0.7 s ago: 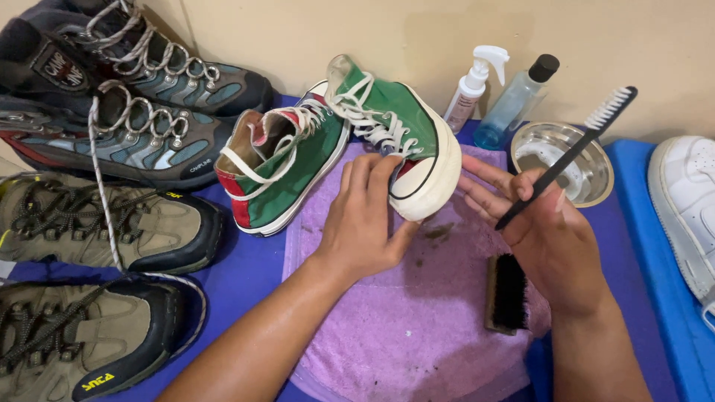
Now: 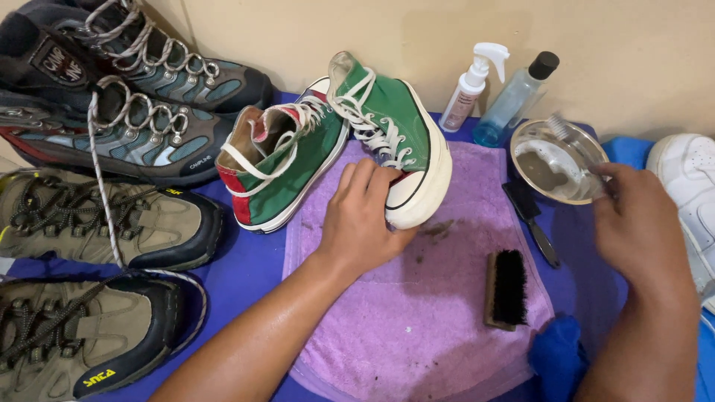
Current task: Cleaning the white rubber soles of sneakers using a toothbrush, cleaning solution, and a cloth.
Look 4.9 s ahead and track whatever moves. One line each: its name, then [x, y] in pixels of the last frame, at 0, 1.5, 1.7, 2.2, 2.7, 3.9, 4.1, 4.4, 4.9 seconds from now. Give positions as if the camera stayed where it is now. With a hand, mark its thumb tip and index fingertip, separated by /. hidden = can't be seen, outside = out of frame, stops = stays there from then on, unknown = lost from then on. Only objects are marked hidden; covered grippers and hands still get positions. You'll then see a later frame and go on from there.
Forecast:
black toothbrush with white bristles: [592, 170] [606, 175] [605, 159] [518, 193] [505, 190] [494, 194] [489, 192] [494, 192] [487, 184]
right hand: [605, 196]/[595, 183] [614, 200]/[605, 168] [627, 174]/[609, 182] [527, 189]/[525, 204] [512, 185]/[501, 201] [480, 179]/[481, 203] [483, 180]/[469, 193] [487, 173]/[483, 201] [469, 171]/[476, 195]

